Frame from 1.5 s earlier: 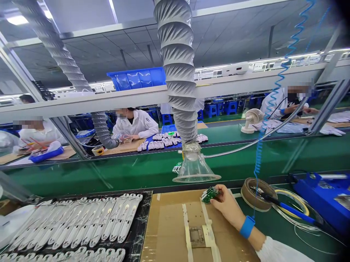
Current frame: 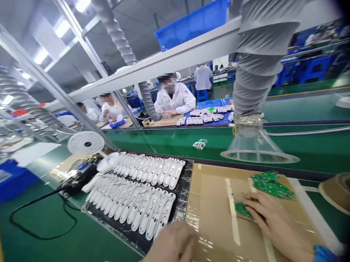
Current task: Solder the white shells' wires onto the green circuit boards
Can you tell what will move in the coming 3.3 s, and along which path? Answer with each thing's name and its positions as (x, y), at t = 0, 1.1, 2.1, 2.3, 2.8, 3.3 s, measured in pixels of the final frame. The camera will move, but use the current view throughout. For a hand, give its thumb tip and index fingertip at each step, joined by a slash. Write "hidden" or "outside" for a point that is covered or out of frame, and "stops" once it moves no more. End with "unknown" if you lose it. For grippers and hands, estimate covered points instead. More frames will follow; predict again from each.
white plastic shell with wires: (165, 214) (182, 218) (229, 254) (224, 251) (220, 253) (224, 256)
right hand: (251, 207)/(245, 205) (257, 223)/(250, 217) (234, 210)/(233, 214) (237, 218)/(235, 218) (235, 218)/(237, 228) (238, 213)/(237, 227)

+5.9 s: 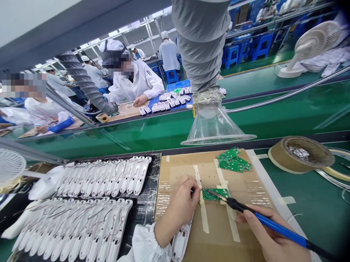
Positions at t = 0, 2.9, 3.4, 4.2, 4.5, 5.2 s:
white plastic shell with wires: (183, 231) (186, 229) (193, 230) (184, 223) (184, 228) (185, 234)
blue-handled soldering iron: (260, 218) (259, 220) (264, 220) (259, 219) (262, 221) (262, 226)
left hand: (196, 188)/(197, 195) (197, 203)/(198, 206) (201, 194)/(202, 203) (189, 195)/(187, 197) (196, 195)/(195, 203) (194, 195)/(198, 202)

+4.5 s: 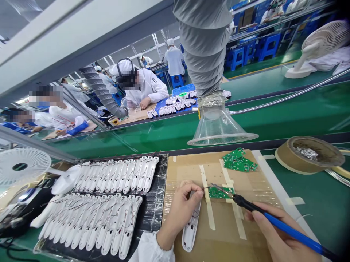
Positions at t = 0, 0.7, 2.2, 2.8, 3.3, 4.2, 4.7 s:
right hand: (253, 210)/(251, 205) (253, 210)/(251, 209) (249, 209)/(247, 208) (251, 205)/(250, 205) (246, 205)/(245, 203) (249, 207)/(248, 205) (251, 207)/(249, 205)

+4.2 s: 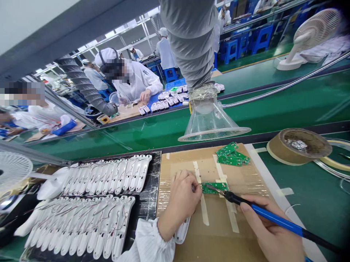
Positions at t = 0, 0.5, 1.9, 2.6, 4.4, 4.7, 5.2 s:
white plastic shell with wires: (184, 222) (184, 221) (183, 218) (185, 212) (199, 220) (202, 224) (202, 224)
blue-handled soldering iron: (255, 208) (255, 208) (254, 208) (254, 208) (219, 206) (227, 215) (225, 225)
left hand: (194, 187)/(196, 191) (195, 186)/(198, 191) (198, 184)/(197, 192) (178, 216)/(193, 207) (202, 218)/(208, 216) (200, 209)/(207, 214) (200, 208)/(207, 214)
right hand: (241, 203)/(240, 200) (243, 203)/(241, 200) (243, 201)/(241, 200) (243, 209)/(237, 199) (212, 205)/(209, 200) (215, 211)/(212, 202) (212, 218)/(208, 214)

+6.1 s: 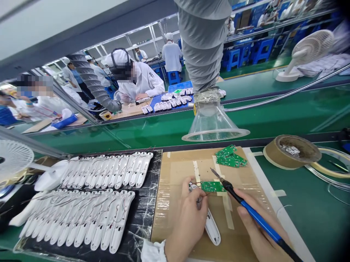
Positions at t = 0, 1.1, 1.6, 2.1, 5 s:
white plastic shell with wires: (208, 219) (222, 212) (222, 213) (222, 213) (147, 136)
blue-handled soldering iron: (248, 209) (265, 229) hidden hidden (237, 193)
left hand: (200, 197)/(206, 201) (203, 195)/(208, 198) (203, 195)/(208, 198) (204, 193)/(208, 199) (147, 165)/(146, 166)
right hand: (237, 208)/(233, 190) (253, 223)/(246, 213) unknown

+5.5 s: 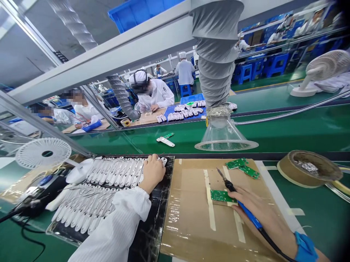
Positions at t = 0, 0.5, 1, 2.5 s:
blue-handled soldering iron: (243, 208) (264, 218) (258, 222) (258, 216)
white plastic shell with wires: (160, 167) (188, 195) (194, 217) (190, 220)
left hand: (162, 166)/(162, 168) (183, 196)/(187, 198) (192, 195)/(190, 184) (206, 190)/(206, 196)
right hand: (240, 206)/(228, 195) (258, 218)/(245, 204) (252, 220)/(241, 210) (247, 211)/(241, 200)

